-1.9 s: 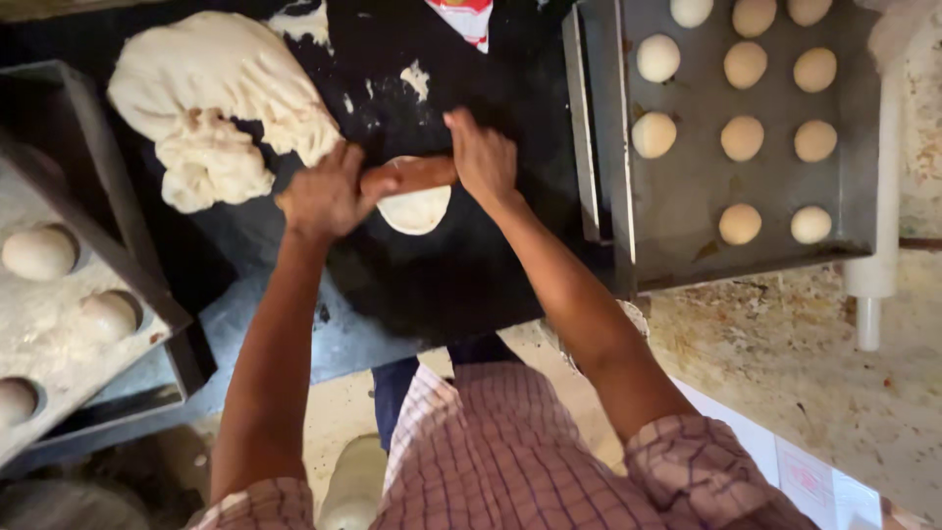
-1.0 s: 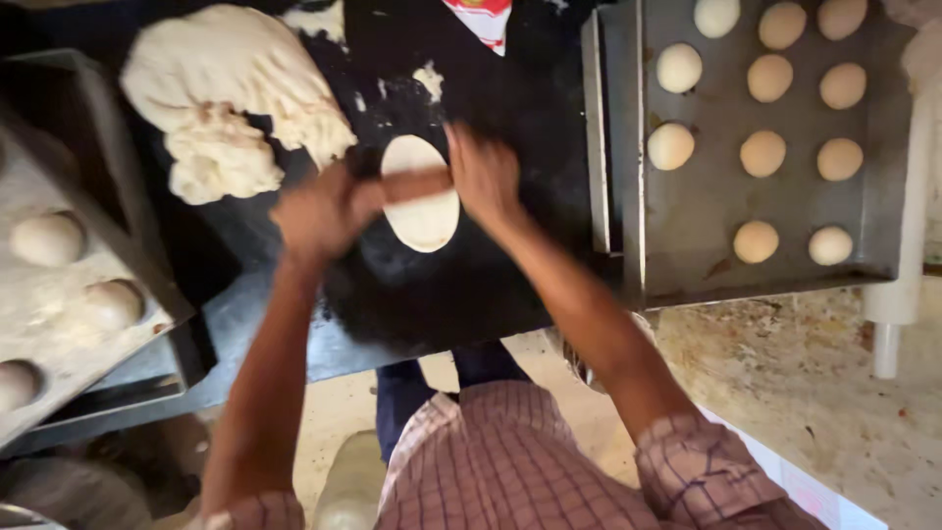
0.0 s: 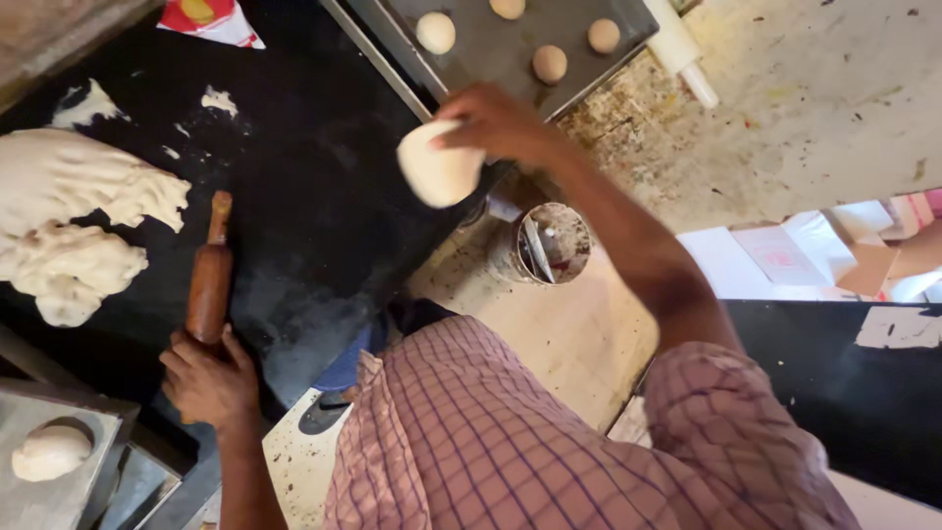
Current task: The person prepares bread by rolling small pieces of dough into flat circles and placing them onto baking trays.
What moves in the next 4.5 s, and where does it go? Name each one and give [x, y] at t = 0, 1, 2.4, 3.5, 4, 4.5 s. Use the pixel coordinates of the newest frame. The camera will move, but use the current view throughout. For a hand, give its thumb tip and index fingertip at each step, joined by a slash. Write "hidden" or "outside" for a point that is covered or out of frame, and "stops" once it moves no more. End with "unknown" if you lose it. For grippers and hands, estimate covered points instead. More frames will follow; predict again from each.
wooden rolling pin: [208, 299] [191, 304] [192, 266] [185, 241] [182, 254] [176, 261]
small dough piece: [439, 163] [486, 112] [477, 97] stops
small dough piece: [549, 63] [549, 63] [549, 63] [299, 182] [259, 151] [274, 151]
left hand: [229, 326]/[183, 336] [215, 335]/[170, 345] [203, 292]/[149, 294] [206, 281]/[154, 283] [201, 283]/[144, 292] [191, 283]/[136, 294]
right hand: [437, 150]/[436, 135] [500, 129]/[477, 111] [94, 132]/[101, 87] [263, 189]/[243, 149] [247, 176]/[255, 170] [255, 166]/[259, 162]

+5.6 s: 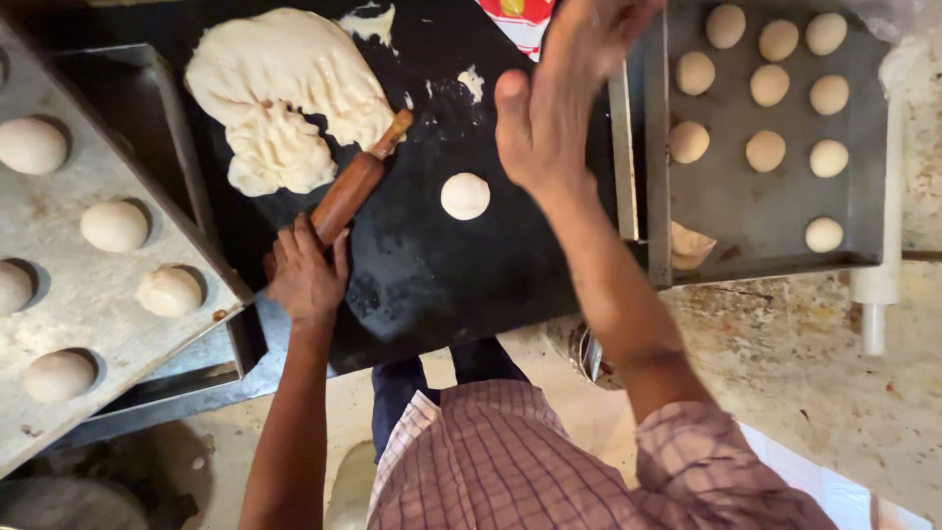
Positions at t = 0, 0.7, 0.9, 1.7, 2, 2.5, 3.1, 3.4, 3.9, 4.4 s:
wooden rolling pin: [344, 199] [346, 194] [340, 188] [346, 194] [342, 194] [460, 163] [456, 188] [462, 201] [465, 198] [448, 101]
small dough piece: [465, 196] [418, 175] [482, 187] [469, 191] [463, 193] [488, 184] [475, 171] [478, 154] stops
left hand: [346, 233]/[302, 214] [343, 230]/[302, 209] [343, 227]/[300, 209] [345, 229]/[301, 211] [341, 226]/[297, 207] [443, 189]/[411, 155] [454, 208]/[415, 166] [438, 217]/[429, 185] [457, 210]/[426, 175] [413, 94]/[391, 88]
right hand: [511, 89]/[570, 18] [404, 189]/[413, 177] [451, 179]/[456, 177] [429, 151]/[479, 89] [452, 219]/[468, 154] [524, 121]/[518, 118] [515, 156]/[521, 161] [519, 180]/[521, 185] [522, 165]/[526, 165] [500, 55]/[503, 55]

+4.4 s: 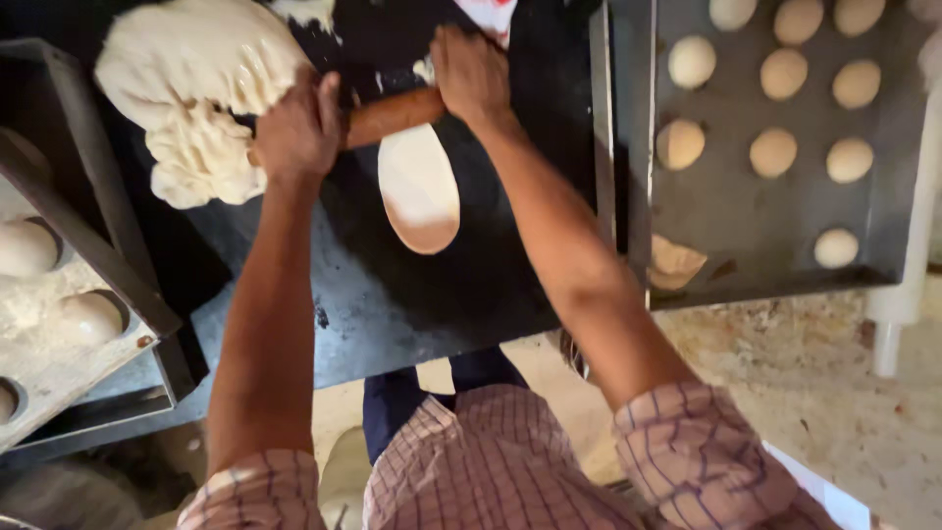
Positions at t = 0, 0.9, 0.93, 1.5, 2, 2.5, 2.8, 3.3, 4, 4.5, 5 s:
wooden rolling pin: [386, 118] [295, 234] [296, 234] [323, 237] [314, 240] [303, 232] [312, 226] [324, 186] [322, 175] [311, 174] [308, 171]
small dough piece: [418, 185] [421, 216] [427, 225] [767, 287] [744, 269] [731, 260] [719, 248] stops
small dough piece: [835, 247] [835, 247] [835, 247] [835, 247] [835, 247] [835, 247] [798, 248] [435, 204] [433, 206] [447, 205] [447, 145]
left hand: [340, 114]/[320, 105] [299, 275]/[259, 255] [298, 275]/[258, 256] [320, 268]/[284, 240] [312, 277]/[276, 249] [303, 271]/[264, 243] [310, 266]/[276, 238] [311, 227]/[275, 193] [303, 226]/[269, 190] [304, 217]/[266, 183] [301, 220]/[259, 186]
right hand: [442, 65]/[448, 64] [411, 200]/[419, 191] [422, 208]/[429, 199] [735, 268]/[742, 248] [726, 255]/[728, 236] [740, 273]/[726, 246] [797, 235]/[824, 237] [434, 195]/[453, 167] [108, 114]/[106, 32] [428, 238]/[443, 198] [425, 143]/[431, 140]

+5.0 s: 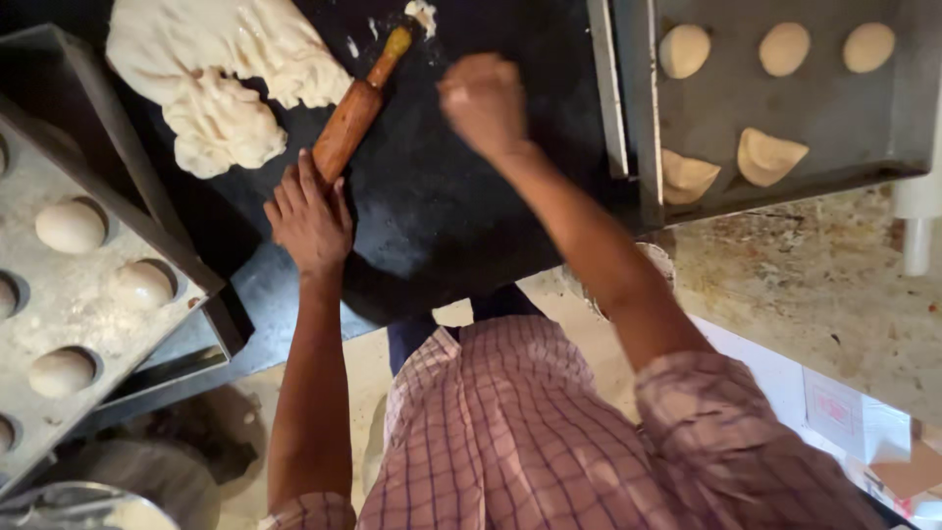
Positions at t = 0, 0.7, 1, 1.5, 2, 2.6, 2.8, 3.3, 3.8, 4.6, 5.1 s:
wooden rolling pin: [343, 132] [345, 144] [337, 141] [339, 141] [317, 129] [331, 137] [333, 133] [327, 129] [328, 135] [319, 134] [329, 136]
small dough piece: [471, 94] [448, 158] [440, 167] [428, 182] [436, 178] [430, 195] [442, 187] [465, 184] [433, 163] [424, 124] [433, 153]
left hand: [340, 182]/[299, 152] [339, 185]/[300, 155] [336, 184]/[297, 155] [336, 186]/[296, 156] [323, 178]/[277, 153] stops
right hand: [450, 93]/[456, 91] [411, 151]/[425, 124] [395, 183]/[390, 152] [396, 196]/[389, 157] [440, 44]/[421, 33] [404, 197]/[426, 163] [421, 185]/[419, 161] [438, 171]/[445, 161] [393, 163]/[410, 88] [390, 132]/[404, 134] [385, 157]/[397, 132]

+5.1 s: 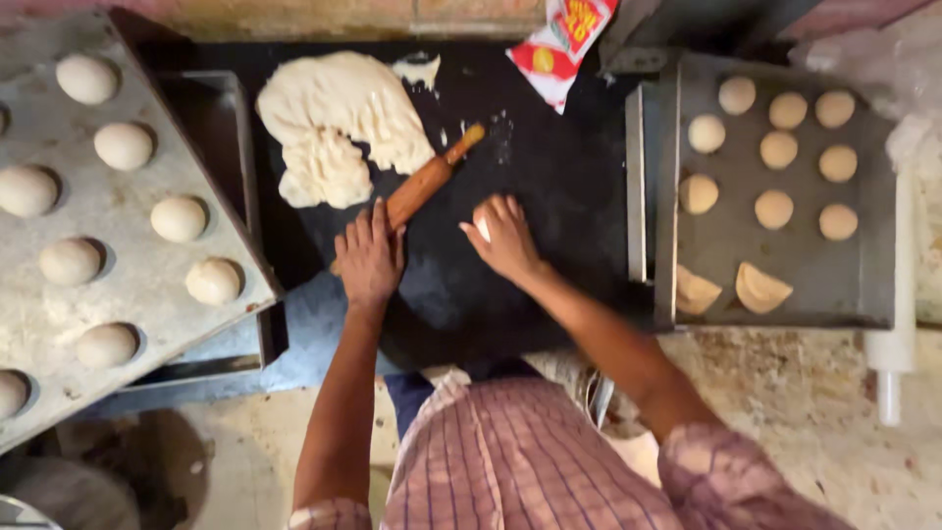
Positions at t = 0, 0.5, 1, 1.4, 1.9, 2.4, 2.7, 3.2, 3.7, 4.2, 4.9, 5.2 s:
wooden rolling pin: [415, 193] [416, 190] [431, 196] [427, 195] [418, 184] [433, 198] [504, 227] [499, 273] [499, 295] [505, 242] [498, 287] [494, 227]
small dough piece: [490, 225] [499, 226] [499, 226] [499, 234] [497, 236] [500, 241] [512, 233] [503, 271] [507, 264] [506, 231] [500, 234] [501, 248]
left hand: [401, 229]/[375, 197] [402, 224]/[377, 192] [415, 230]/[392, 199] [412, 230]/[389, 199] [407, 222]/[379, 191] [429, 223]/[402, 194] [486, 239]/[465, 208] [492, 283]/[467, 250] [473, 306]/[468, 279] [485, 263]/[466, 237] [483, 301]/[468, 270] [472, 219]/[442, 209]
right hand: [456, 220]/[471, 202] [384, 97]/[386, 82] [503, 218]/[509, 192] [495, 246]/[491, 210] [469, 175]/[512, 128] [470, 266]/[489, 227] [560, 192]/[558, 187] [546, 247]/[552, 253] [513, 260]/[505, 245] [540, 205]/[546, 209] [545, 265]/[552, 277] [535, 176]/[539, 186]

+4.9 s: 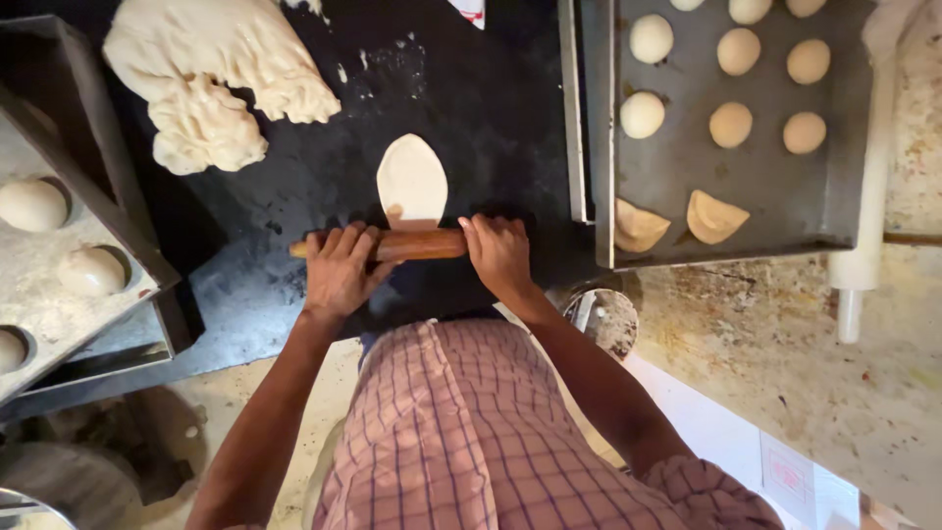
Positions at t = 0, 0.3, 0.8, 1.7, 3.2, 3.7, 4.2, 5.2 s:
wooden rolling pin: [414, 244] [400, 177] [413, 231] [305, 213] [241, 237] [244, 232] [254, 227] [316, 178]
small dough piece: [412, 184] [415, 200] [410, 166] [420, 189] [824, 233] [794, 215] [796, 214] [787, 235]
small dough ball: [642, 115] [642, 115] [642, 115] [642, 115] [642, 115] [642, 115] [642, 115] [609, 131]
left hand: [399, 262]/[377, 229] [370, 171]/[336, 161] [387, 251]/[372, 216] [311, 237]/[267, 223] [251, 263]/[206, 245] [266, 255]/[218, 240] [285, 245]/[237, 234] [313, 208]/[267, 185]
right hand: [465, 215]/[477, 227] [439, 110]/[451, 122] [464, 204]/[472, 213] [411, 155]/[422, 124] [823, 219]/[821, 208] [778, 219]/[783, 205] [793, 235]/[794, 205] [589, 126]/[610, 114]

